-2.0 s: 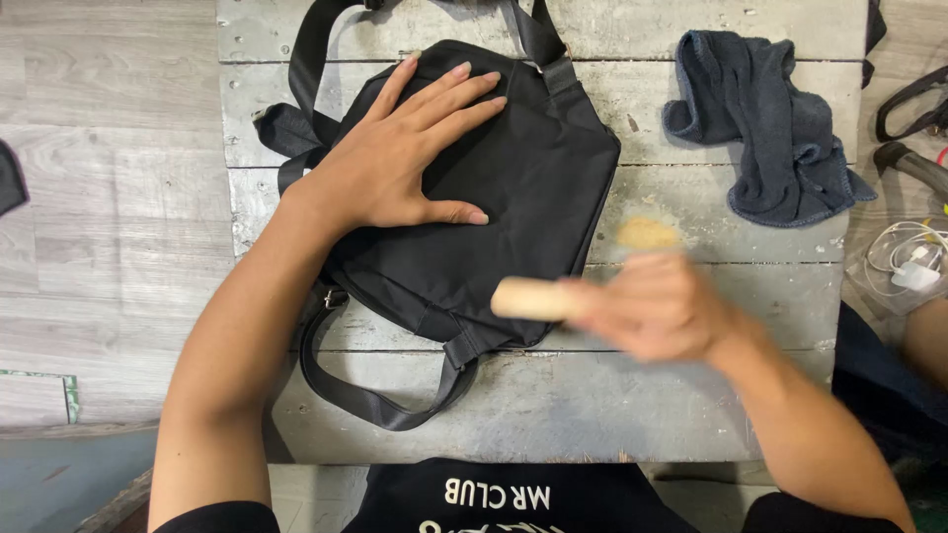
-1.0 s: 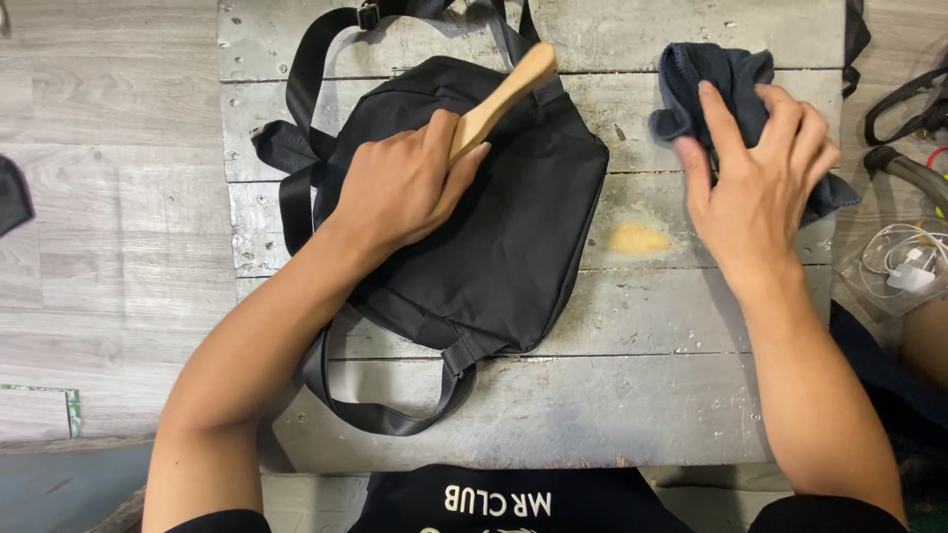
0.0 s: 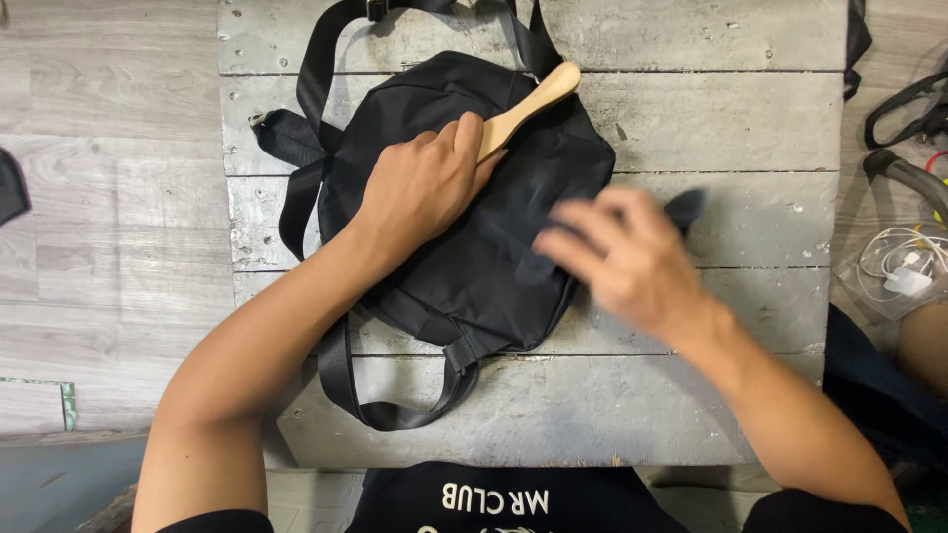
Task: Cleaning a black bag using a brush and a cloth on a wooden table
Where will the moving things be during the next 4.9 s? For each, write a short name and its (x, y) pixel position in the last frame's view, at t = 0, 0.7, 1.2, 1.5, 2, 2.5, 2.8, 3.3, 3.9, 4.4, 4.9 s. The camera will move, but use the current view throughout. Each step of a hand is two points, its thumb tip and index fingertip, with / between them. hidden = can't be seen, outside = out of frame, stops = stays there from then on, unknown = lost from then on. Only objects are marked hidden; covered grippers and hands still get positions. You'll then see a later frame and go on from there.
black backpack: (468, 201) (468, 201) (468, 201) (467, 202) (471, 152) (464, 102) (462, 95) (513, 105) (510, 103) (508, 109) (508, 112)
wooden-handled brush: (507, 121) (549, 203) (642, 155) (641, 149) (661, 139) (670, 158) (658, 152) (676, 147) (564, 240) (579, 223) (556, 237)
dark blue-grey cloth: (578, 230) (734, 164) stops
left hand: (496, 154)/(465, 149) (511, 201)/(517, 172) (532, 321)/(552, 201) (523, 322)/(548, 272) (532, 268)/(543, 234) (504, 225)/(519, 198) (541, 220)/(527, 177) (521, 223)/(529, 183) (505, 212)/(520, 175) (497, 199)/(521, 174) (488, 189)/(516, 174)
right hand: (561, 241)/(546, 243) (596, 208)/(644, 163) (652, 189)/(659, 162) (652, 183)/(658, 165) (670, 176)/(673, 159) (667, 191)/(665, 170) (661, 191)/(661, 170) (670, 186)/(706, 117) (578, 272)/(590, 220) (593, 260)/(602, 215) (588, 269)/(573, 222)

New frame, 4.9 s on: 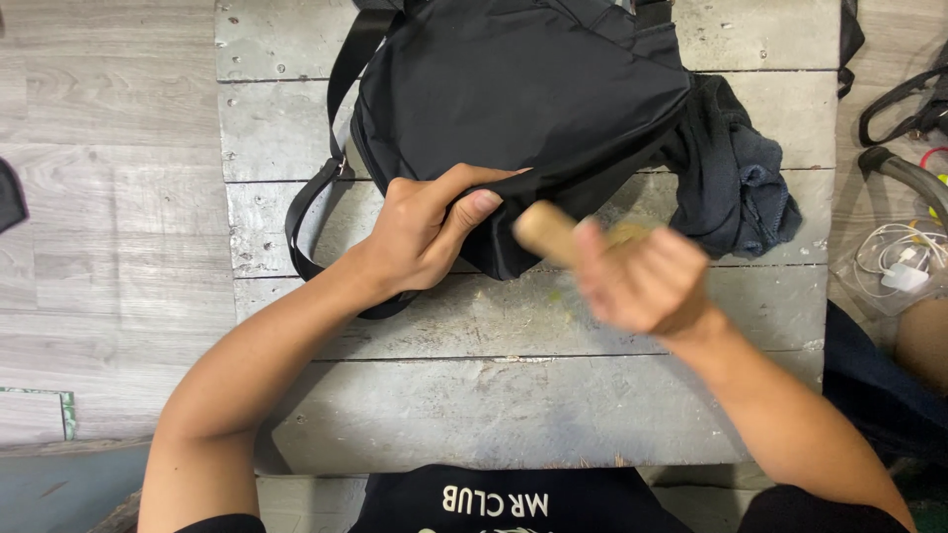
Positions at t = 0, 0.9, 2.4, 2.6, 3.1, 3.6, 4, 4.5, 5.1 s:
black backpack: (511, 116) (510, 112) (501, 106) (501, 111) (474, 117) (491, 118) (490, 128) stops
wooden-handled brush: (560, 240) (527, 269) (579, 208) (666, 146) (661, 148) (558, 250) (539, 246) (574, 211) (534, 254)
left hand: (492, 193)/(519, 177) (481, 186)/(508, 175) (472, 184)/(500, 169) (477, 206)/(502, 180) (541, 241)/(505, 222) (525, 207)/(488, 223) (502, 196)/(476, 227) (492, 185)/(475, 224) (494, 187)/(473, 226)
right hand: (592, 271)/(577, 224) (557, 293)/(541, 252) (592, 251)/(600, 195) (666, 194)/(693, 137) (667, 190)/(690, 126) (595, 271)/(587, 232) (567, 265)/(557, 225) (602, 252)/(588, 199) (585, 289)/(562, 254)

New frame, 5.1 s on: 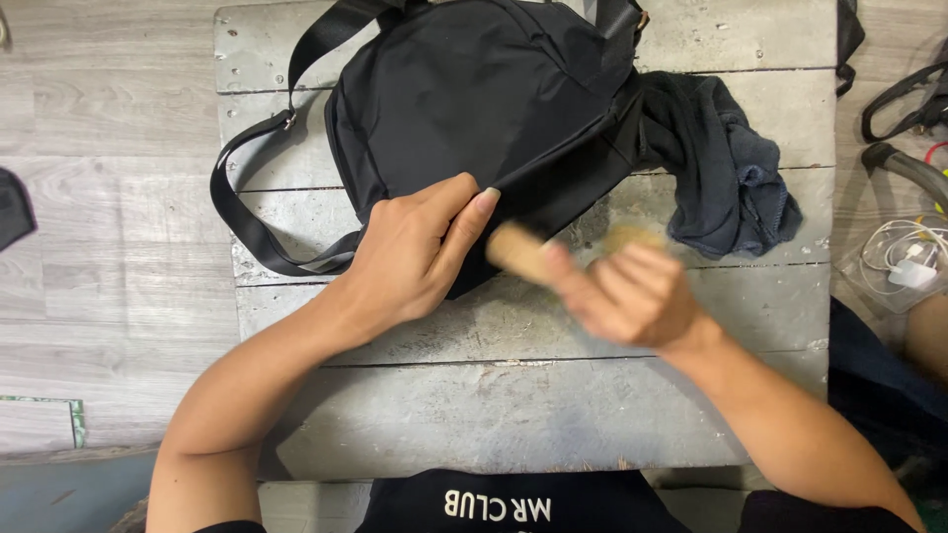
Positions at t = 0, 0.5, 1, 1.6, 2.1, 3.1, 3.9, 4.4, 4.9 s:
black backpack: (478, 136) (449, 121) (462, 130) (467, 151) (462, 153) (457, 157) stops
wooden-handled brush: (530, 259) (647, 178) (656, 179) (589, 248) (521, 267) (564, 232) (608, 187) (542, 253) (586, 206)
left hand: (486, 195)/(467, 233) (507, 230)/(467, 236) (537, 210)/(513, 217) (515, 175)/(510, 208) (510, 166)/(503, 204) (500, 174)/(494, 209) (498, 173)/(495, 208) stops
right hand: (581, 293)/(557, 259) (656, 217)/(650, 223) (598, 209)/(642, 231) (588, 282)/(620, 258) (534, 296)/(564, 282) (571, 261)/(602, 262) (610, 224)/(646, 233) (556, 277)/(586, 273) (599, 238)/(629, 242)

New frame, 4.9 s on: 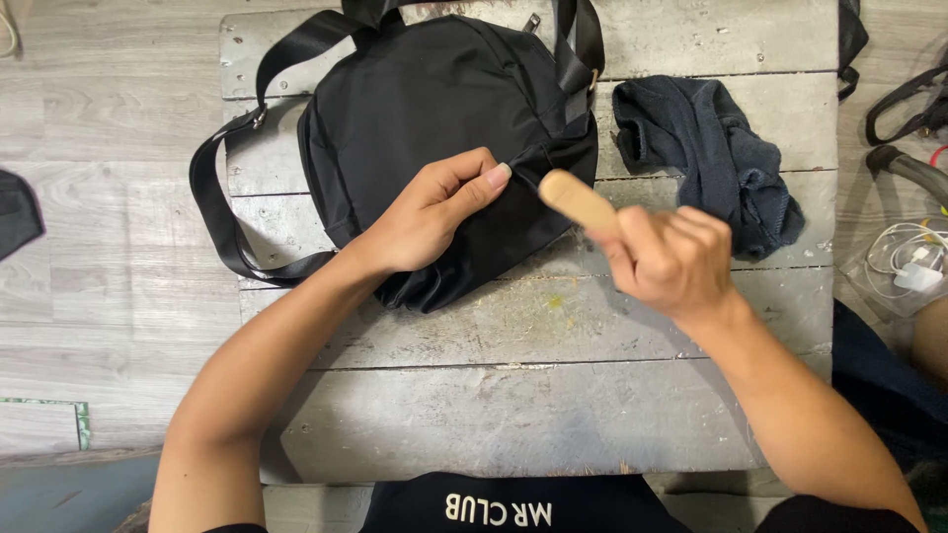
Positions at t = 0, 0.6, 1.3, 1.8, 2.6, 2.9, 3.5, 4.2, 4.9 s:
black backpack: (450, 157) (448, 153) (454, 158) (453, 161) (456, 155) (456, 153) (459, 151) (463, 143) (462, 136)
wooden-handled brush: (587, 209) (526, 270) (511, 277) (546, 238) (709, 202) (642, 233) (580, 284) (660, 178) (635, 206)
dark blue-grey cloth: (714, 163) (714, 163) (714, 163) (714, 163) (714, 163) (714, 163) (714, 163) (714, 163) (709, 144)
left hand: (497, 170)/(494, 205) (496, 166)/(490, 202) (499, 170)/(496, 206) (500, 167)/(498, 206) (527, 236)/(522, 220) (498, 292)/(566, 191) (518, 273)/(567, 233) (505, 225)/(514, 187) (494, 197)/(502, 182)
right hand: (599, 241)/(630, 245) (541, 286)/(565, 292) (527, 288)/(550, 296) (565, 256)/(590, 264) (700, 226)/(688, 234) (611, 253)/(643, 240) (591, 230)/(612, 245) (638, 209)/(688, 143) (673, 161)/(698, 126)

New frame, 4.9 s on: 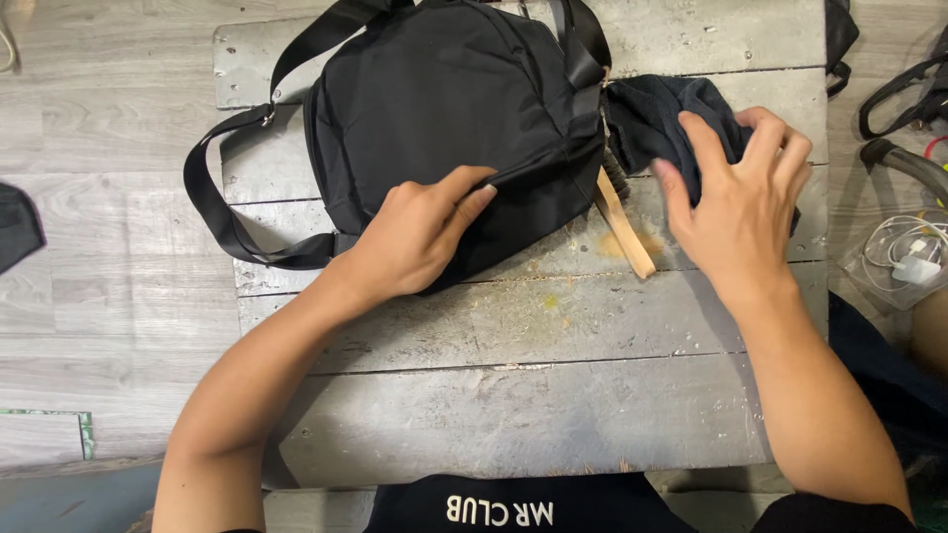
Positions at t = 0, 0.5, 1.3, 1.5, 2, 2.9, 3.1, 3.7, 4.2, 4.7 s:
black backpack: (453, 139) (461, 153) (467, 165) (469, 165) (468, 161) (484, 138) (486, 141) (484, 140) (488, 136) (467, 125)
dark blue-grey cloth: (693, 141) (567, 238) (601, 220) (549, 265) (562, 263) (553, 266) (542, 273) (605, 245) (788, 151) (765, 146)
left hand: (486, 198)/(495, 183) (502, 208)/(512, 189) (503, 213)/(519, 205) (501, 214)/(516, 206) (512, 227)/(527, 202) (487, 244)/(526, 197) (494, 244)/(527, 200) (485, 243)/(522, 199) (520, 250)/(529, 203) (434, 256)/(493, 208)
right hand: (664, 159)/(687, 124) (536, 257)/(523, 254) (573, 227)/(566, 224) (514, 283)/(504, 282) (525, 281)/(508, 278) (519, 292)/(498, 280) (520, 295)/(497, 288) (569, 246)/(548, 233) (836, 195)/(839, 134) (720, 151)/(725, 120)

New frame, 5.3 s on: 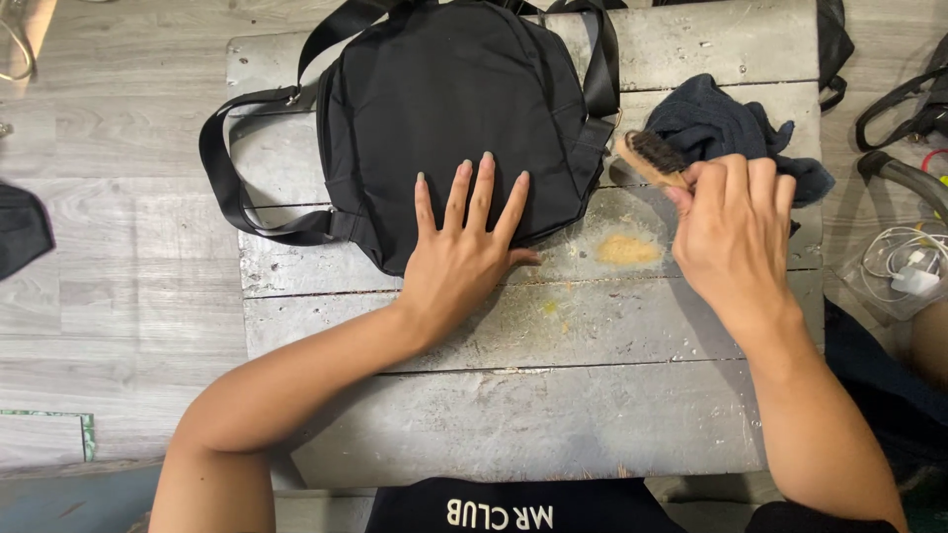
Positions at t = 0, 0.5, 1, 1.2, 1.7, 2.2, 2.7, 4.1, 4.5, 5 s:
black backpack: (456, 139) (452, 126) (441, 122) (444, 122) (478, 186) (488, 197) (489, 192) (469, 186) (472, 184) (463, 174)
wooden-handled brush: (656, 163) (697, 151) (689, 142) (693, 141) (663, 203) (556, 346) (590, 312) (635, 187) (602, 230) (580, 227)
left hand: (539, 258)/(526, 176) (489, 222)/(520, 184) (533, 237)/(537, 168) (525, 237)/(533, 186) (557, 330)/(571, 280) (508, 253)/(556, 232) (435, 154)/(384, 188) (510, 264)/(523, 249) (497, 234)/(505, 245) (473, 208)/(500, 224)
right hand: (679, 186)/(697, 187) (709, 182)/(713, 164) (708, 174)/(706, 150) (708, 169)/(698, 148) (594, 245)/(637, 226) (545, 312)/(562, 314) (562, 292)/(598, 292) (636, 222)/(652, 229) (602, 239)/(606, 226) (595, 245)/(581, 209)

